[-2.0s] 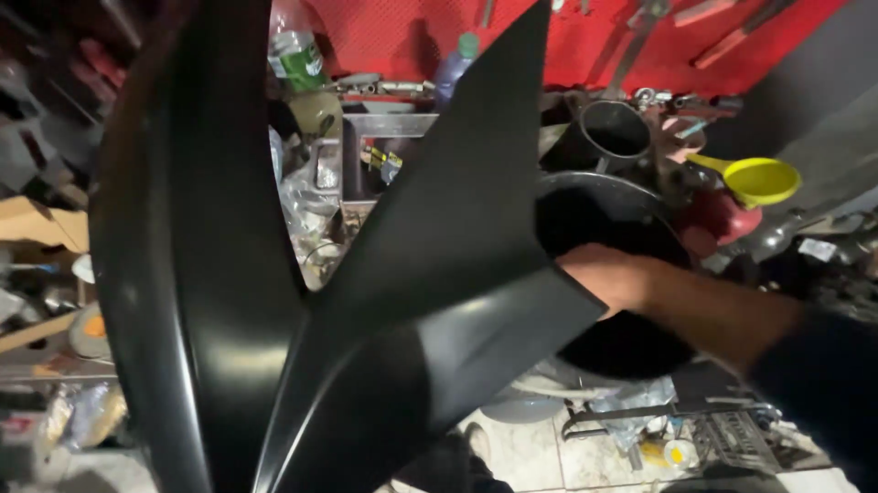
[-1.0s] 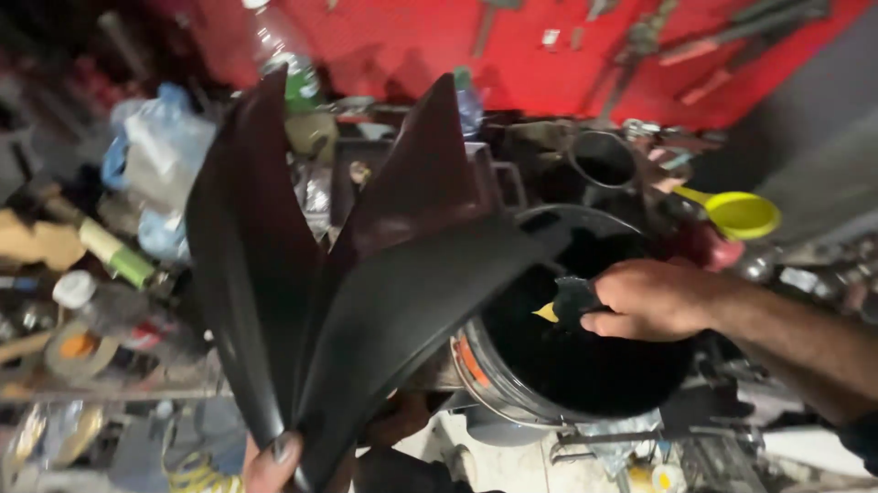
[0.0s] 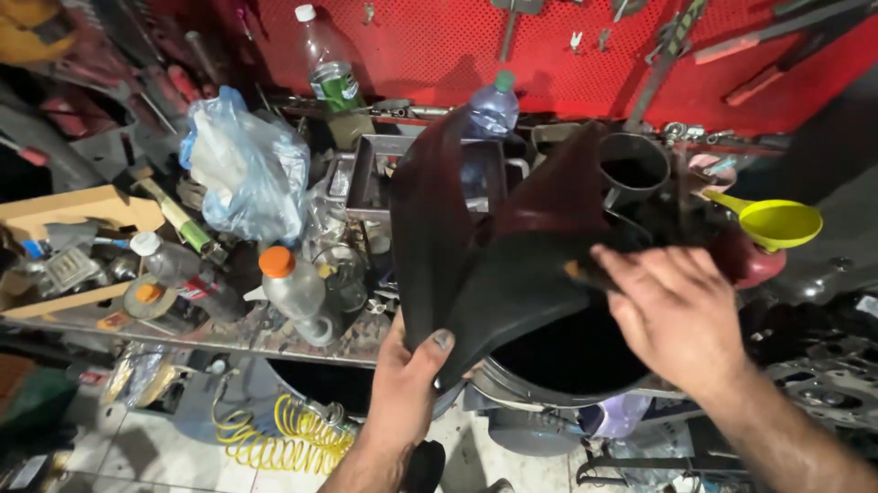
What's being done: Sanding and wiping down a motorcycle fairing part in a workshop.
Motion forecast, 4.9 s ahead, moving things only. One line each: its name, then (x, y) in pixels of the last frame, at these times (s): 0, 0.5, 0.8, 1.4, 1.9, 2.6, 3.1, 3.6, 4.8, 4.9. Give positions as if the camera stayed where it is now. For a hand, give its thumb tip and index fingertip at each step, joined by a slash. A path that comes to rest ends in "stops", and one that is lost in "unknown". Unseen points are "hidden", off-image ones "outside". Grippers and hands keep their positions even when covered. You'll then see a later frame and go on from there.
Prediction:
black motorcycle fairing: (494, 260) (498, 248) (488, 237) (501, 225) (516, 233) (527, 218) (526, 226) (521, 224) (526, 216) (527, 219)
yellow-backed sandpaper sheet: (597, 271) (542, 249) (526, 247) (544, 233) (545, 250) (519, 246) (560, 264) (564, 220) (513, 261) (542, 273)
left hand: (448, 333)/(449, 292) (470, 319)/(460, 280) (470, 311)/(468, 289) (467, 299)/(464, 257) (496, 220)/(510, 192) (487, 227)/(508, 209) stops
right hand: (616, 305)/(603, 255) (545, 307)/(556, 237) (532, 320)/(533, 244) (540, 318)/(551, 227) (537, 343)/(539, 248) (517, 342)/(533, 243) (541, 353)/(538, 269) (533, 312)/(554, 228) (524, 335)/(518, 271) (552, 329)/(545, 275)

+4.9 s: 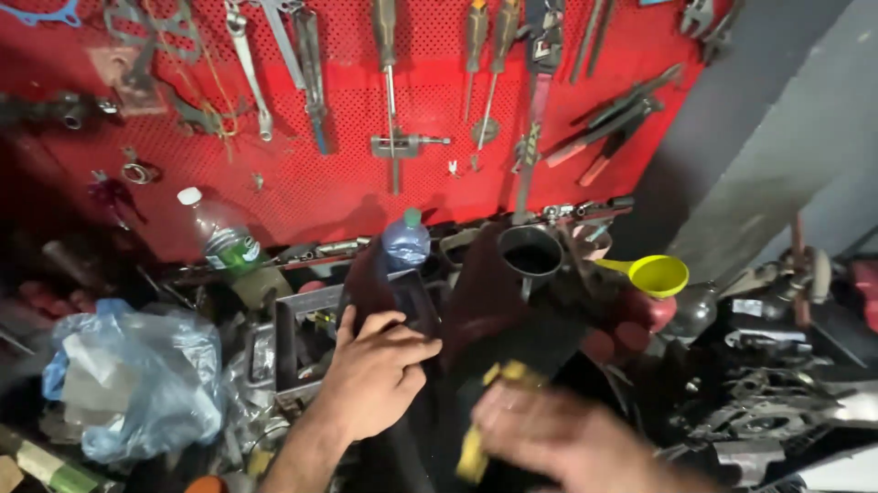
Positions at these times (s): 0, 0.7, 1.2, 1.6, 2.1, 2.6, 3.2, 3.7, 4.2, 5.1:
yellow-backed sandpaper sheet: (494, 408) (480, 417) (529, 372) (538, 372) (521, 363) (503, 365) (497, 342) (468, 362) (470, 361) (537, 338)
right hand: (524, 466)/(498, 412) outside/(482, 424) (540, 470)/(510, 391) (545, 475)/(514, 399) (539, 419)/(518, 356) outside/(478, 397) (525, 470)/(498, 363) outside/(480, 388) outside/(495, 377) (561, 401)/(546, 324)

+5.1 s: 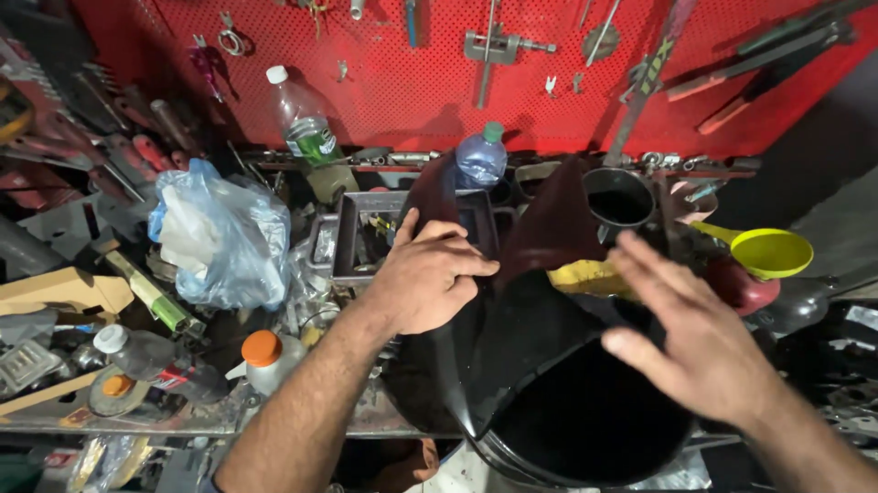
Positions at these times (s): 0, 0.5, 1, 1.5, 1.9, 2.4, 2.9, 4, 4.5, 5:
black motorcycle fairing: (510, 285) (510, 288) (506, 287) (520, 256) (519, 252) (524, 273) (542, 302) (589, 322) (587, 327) (608, 335)
yellow-backed sandpaper sheet: (597, 279) (592, 304) (562, 291) (514, 324) (514, 320) (529, 398) (489, 361) (515, 395) (482, 388) (579, 404)
left hand: (465, 291)/(490, 273) (470, 295)/(491, 277) (465, 294)/(492, 276) (467, 289)/(494, 270) (467, 291)/(493, 272) (513, 334)/(523, 284) (578, 407)/(489, 332) (645, 447)/(554, 361) (600, 427)/(523, 358) outside/(628, 394)
right hand: (608, 348)/(611, 266) (580, 388)/(585, 289) (546, 397)/(558, 284) (534, 437)/(538, 307) (540, 428)/(534, 308) (563, 266)/(543, 228) (525, 284)/(502, 255) (617, 326)/(593, 292) (615, 328)/(586, 298) (610, 324)/(593, 299)

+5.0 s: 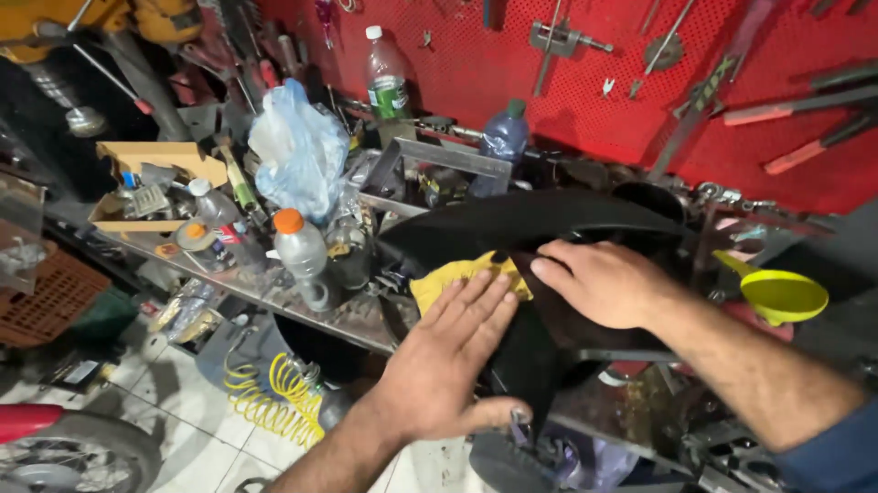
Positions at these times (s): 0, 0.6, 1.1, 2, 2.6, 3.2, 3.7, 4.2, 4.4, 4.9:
black motorcycle fairing: (542, 281) (539, 265) (532, 276) (524, 286) (516, 290) (514, 297) (505, 293) (515, 295) (507, 286) (510, 289)
yellow-backed sandpaper sheet: (466, 288) (518, 333) (488, 326) (396, 252) (401, 277) (403, 279) (436, 332) (535, 435) (470, 377) (529, 388)
left hand: (525, 419)/(508, 293) (557, 471)/(557, 346) (521, 468)/(524, 341) (479, 297)/(443, 237) (478, 305)/(428, 251) (446, 306)/(396, 265) (487, 385)/(431, 319) outside/(545, 449) (538, 472)/(481, 375) outside/(561, 393)
right hand: (541, 266)/(544, 252) (552, 282)/(541, 252) (550, 278)/(545, 261) (541, 277)/(540, 269) (528, 278)/(531, 274) (524, 276)/(530, 274) stops

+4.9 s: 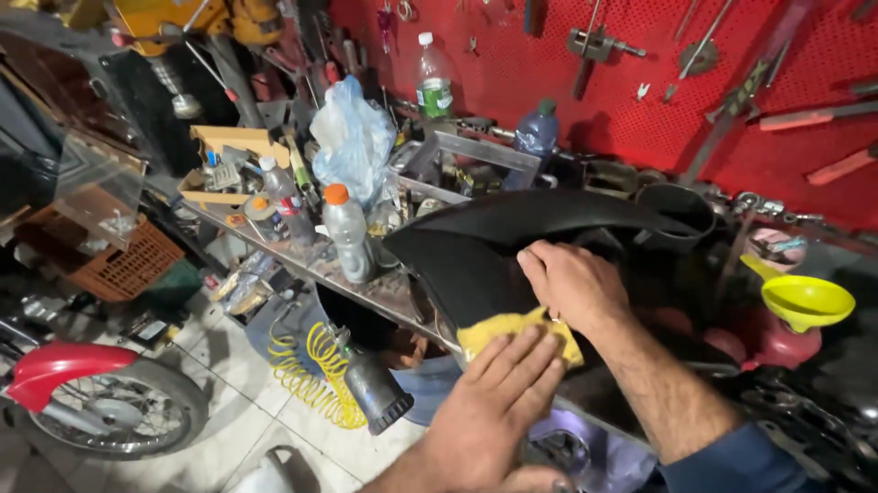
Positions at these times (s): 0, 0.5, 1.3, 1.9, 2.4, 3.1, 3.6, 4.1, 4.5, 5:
yellow-backed sandpaper sheet: (519, 340) (468, 279) (469, 315) (519, 395) (500, 348) (460, 283) (415, 255) (394, 238) (459, 303) (497, 327)
left hand: (558, 465)/(545, 345) (522, 377)/(501, 280) (502, 413)/(496, 318) (514, 438)/(537, 389) (530, 484)/(526, 368) (506, 370)/(489, 292) (465, 299)/(451, 251) (441, 284)/(428, 232) (482, 383)/(482, 316) (539, 439)/(530, 342)

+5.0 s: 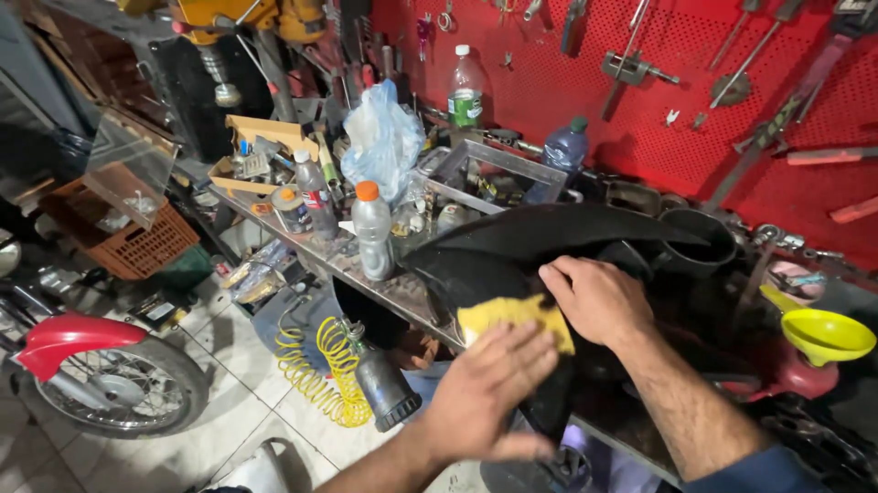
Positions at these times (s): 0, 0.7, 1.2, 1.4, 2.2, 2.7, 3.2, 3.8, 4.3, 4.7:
black motorcycle fairing: (535, 274) (535, 273) (538, 284) (552, 268) (546, 261) (549, 268) (552, 256) (541, 275) (539, 278) (539, 282)
yellow-backed sandpaper sheet: (514, 329) (505, 324) (430, 251) (488, 281) (522, 312) (480, 267) (506, 296) (529, 347) (475, 273) (437, 269)
left hand: (548, 441)/(546, 346) (565, 464)/(554, 357) (492, 319)/(481, 261) (542, 392)/(536, 308) (556, 452)/(557, 356) (528, 369)/(518, 298) (543, 406)/(541, 318) (565, 477)/(552, 358) (490, 336)/(484, 276) (464, 335)/(449, 266)

